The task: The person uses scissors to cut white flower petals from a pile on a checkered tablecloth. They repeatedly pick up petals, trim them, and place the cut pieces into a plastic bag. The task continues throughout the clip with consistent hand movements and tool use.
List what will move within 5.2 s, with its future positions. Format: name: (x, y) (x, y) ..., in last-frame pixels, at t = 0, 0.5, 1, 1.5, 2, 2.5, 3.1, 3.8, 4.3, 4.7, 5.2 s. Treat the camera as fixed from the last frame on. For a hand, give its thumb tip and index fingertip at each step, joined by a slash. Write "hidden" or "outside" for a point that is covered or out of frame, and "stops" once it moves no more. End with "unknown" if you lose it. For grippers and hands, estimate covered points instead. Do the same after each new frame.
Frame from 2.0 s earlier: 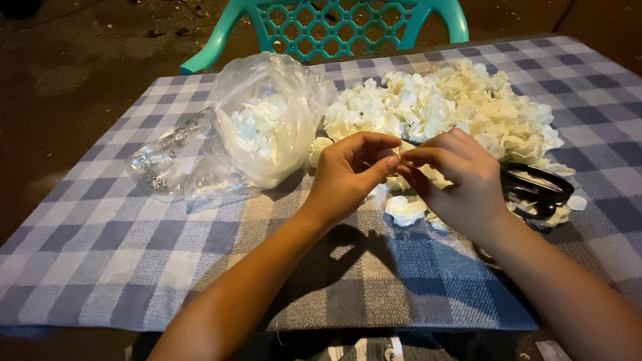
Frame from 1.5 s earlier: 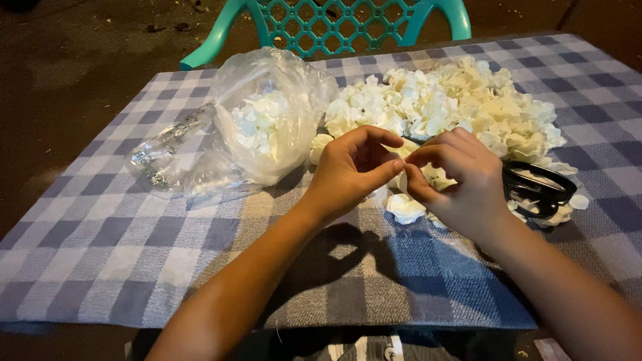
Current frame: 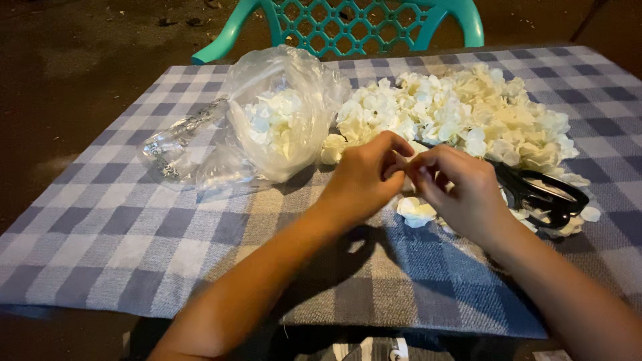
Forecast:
white fabric petal: (409, 160) (384, 141) (361, 122) hidden hidden hidden hidden hidden hidden hidden hidden
white layered fabric flower: (415, 211) (415, 211) (415, 211) (415, 211) (415, 211) (415, 208) (409, 157) (405, 162) (411, 170) (409, 178) (416, 171)
left hand: (400, 173)/(403, 154) (409, 179)/(411, 163) (354, 120)/(362, 111) (336, 92)/(319, 74) (411, 163)/(412, 165) (298, 196)/(293, 188) (414, 176)/(390, 145) (404, 183)/(389, 156) (387, 178)/(394, 157) (395, 172)/(397, 173) (400, 170)/(398, 168)
right hand: (413, 175)/(413, 167) (410, 194)/(418, 185) (428, 180)/(434, 179) (419, 178)/(422, 179) (412, 181)/(431, 169) (425, 221)/(403, 198) (415, 179)/(419, 176) (411, 184)/(416, 183) (431, 171)/(425, 179) (411, 184)/(411, 192) (430, 173)/(425, 179)

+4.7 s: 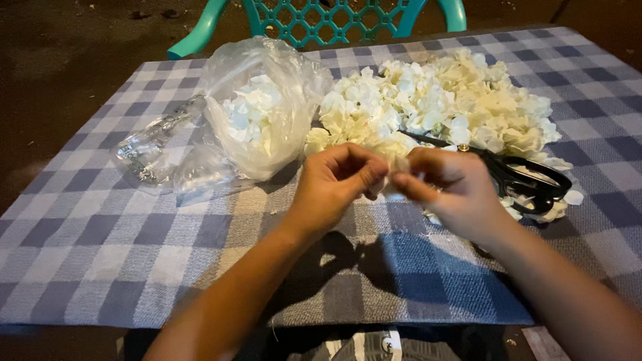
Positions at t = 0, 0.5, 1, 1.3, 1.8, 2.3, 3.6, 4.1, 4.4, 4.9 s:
black scissors: (498, 167) (498, 167) (498, 167) (498, 167) (498, 167) (490, 168) (478, 197) (481, 199) (481, 196) (475, 199)
white layered fabric flower: (395, 174) (402, 168) (396, 174) (394, 171) (396, 196) (400, 203) (338, 160) (341, 163) stops
left hand: (380, 169)/(383, 170) (384, 168)/(383, 165) (393, 195)/(385, 184) (392, 188)/(379, 181) (388, 204)/(396, 184) (394, 212)/(404, 191) (352, 164)/(352, 140) (354, 169)/(355, 143) (355, 171)/(356, 144) (358, 172)/(360, 146)
right hand: (398, 181)/(398, 188) (416, 169)/(412, 175) (401, 185)/(405, 184) (400, 180)/(407, 182) (402, 183)/(404, 180) (516, 196)/(516, 177) (505, 200)/(506, 220) (510, 218)/(511, 217) (517, 209)/(509, 217) (505, 215)/(504, 219)

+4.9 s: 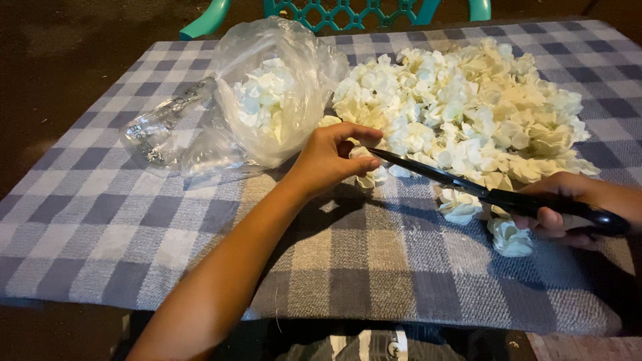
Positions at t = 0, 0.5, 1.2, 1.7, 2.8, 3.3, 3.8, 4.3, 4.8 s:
black scissors: (498, 198) (512, 192) (505, 197) (509, 195) (510, 199) (505, 198) (503, 198) (509, 197) (520, 165)
white layered fabric flower: (362, 154) (362, 150) (361, 145) (360, 147) (360, 146) (362, 151) (362, 153) (366, 152) (383, 152)
left hand: (376, 163)/(379, 137) (373, 159)/(377, 126) (375, 157)/(366, 128) (374, 156)/(376, 129) (373, 154)/(377, 126) (376, 159)/(380, 130) (377, 162)/(382, 133) (378, 161)/(383, 128) (382, 166)/(388, 136)
right hand: (530, 216)/(526, 219) (550, 215)/(542, 216) (539, 221)/(532, 218) (546, 223)/(526, 234) (538, 218)/(559, 240) (548, 217)/(530, 242) (536, 223)/(529, 221) (536, 199)/(525, 223) (562, 191)/(536, 201)

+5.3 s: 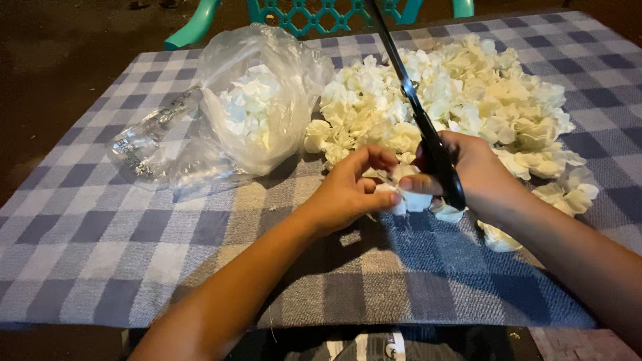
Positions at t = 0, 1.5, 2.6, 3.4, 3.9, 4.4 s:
black scissors: (428, 135) (467, 128) (466, 145) stops
white layered fabric flower: (399, 191) (396, 188) (390, 203) (389, 201) (374, 171) (374, 167)
left hand: (396, 200)/(395, 164) (389, 193)/(389, 164) (391, 215)/(400, 180) (386, 187)/(393, 174) (370, 158)/(372, 162) (371, 171)/(377, 151)
right hand: (403, 186)/(417, 162) (475, 165)/(482, 152) (404, 199)/(400, 188) (405, 188)/(404, 180) (412, 209)/(411, 207) (407, 184)/(402, 163)

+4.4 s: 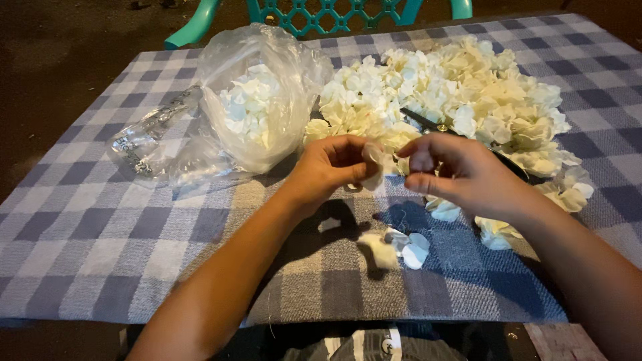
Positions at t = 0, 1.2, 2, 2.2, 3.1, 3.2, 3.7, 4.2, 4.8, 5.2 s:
white layered fabric flower: (372, 165) (390, 168) (393, 162) (390, 167) (387, 172) (382, 170) (387, 185) (384, 187) (385, 205) (386, 202)
left hand: (370, 169)/(376, 149) (385, 176)/(372, 174) (375, 164)/(371, 170) (374, 162)/(366, 168) (381, 178)/(375, 156) (380, 177)/(376, 156) (379, 186)/(379, 162) (386, 187)/(383, 167) (382, 199)/(384, 180) (382, 196)/(385, 179)
right hand: (405, 182)/(400, 161) (389, 202)/(401, 180) (411, 162)/(413, 190) (402, 181)/(395, 197) (414, 165)/(406, 180) (428, 143)/(407, 177) (398, 194)/(399, 184) (397, 195)/(398, 190) (400, 203)/(399, 192) (401, 208)/(399, 199)

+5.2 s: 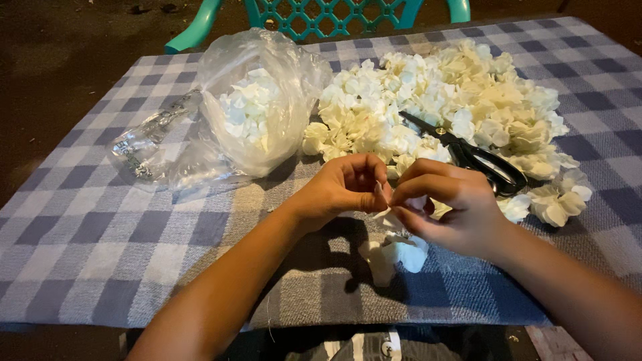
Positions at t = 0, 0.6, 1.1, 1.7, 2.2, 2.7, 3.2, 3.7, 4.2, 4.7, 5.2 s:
white layered fabric flower: (384, 206) (333, 127) hidden hidden hidden hidden hidden hidden hidden hidden hidden
white fabric petal: (399, 250) (399, 250) (402, 239) (404, 226) (407, 201) (410, 202) (398, 191) (399, 199) (388, 192) (336, 159) hidden
left hand: (380, 200)/(382, 182) (331, 131)/(319, 107) (255, 72)/(238, 55) (367, 165)/(366, 160) (384, 198)/(386, 200) (395, 204)/(398, 194) (393, 207)/(395, 195) (393, 196)/(390, 193) (385, 193)/(375, 192) (338, 141)/(337, 122) (276, 69)/(240, 44)
right hand: (399, 211)/(397, 202) (390, 214)/(394, 199) (384, 258)/(380, 228) (392, 221)/(389, 221) (401, 197)/(402, 179) (407, 178)/(404, 190) (405, 179)/(402, 191) (398, 184)/(403, 201) (400, 194)/(409, 179) (391, 194)/(396, 179) (382, 225)/(373, 214)

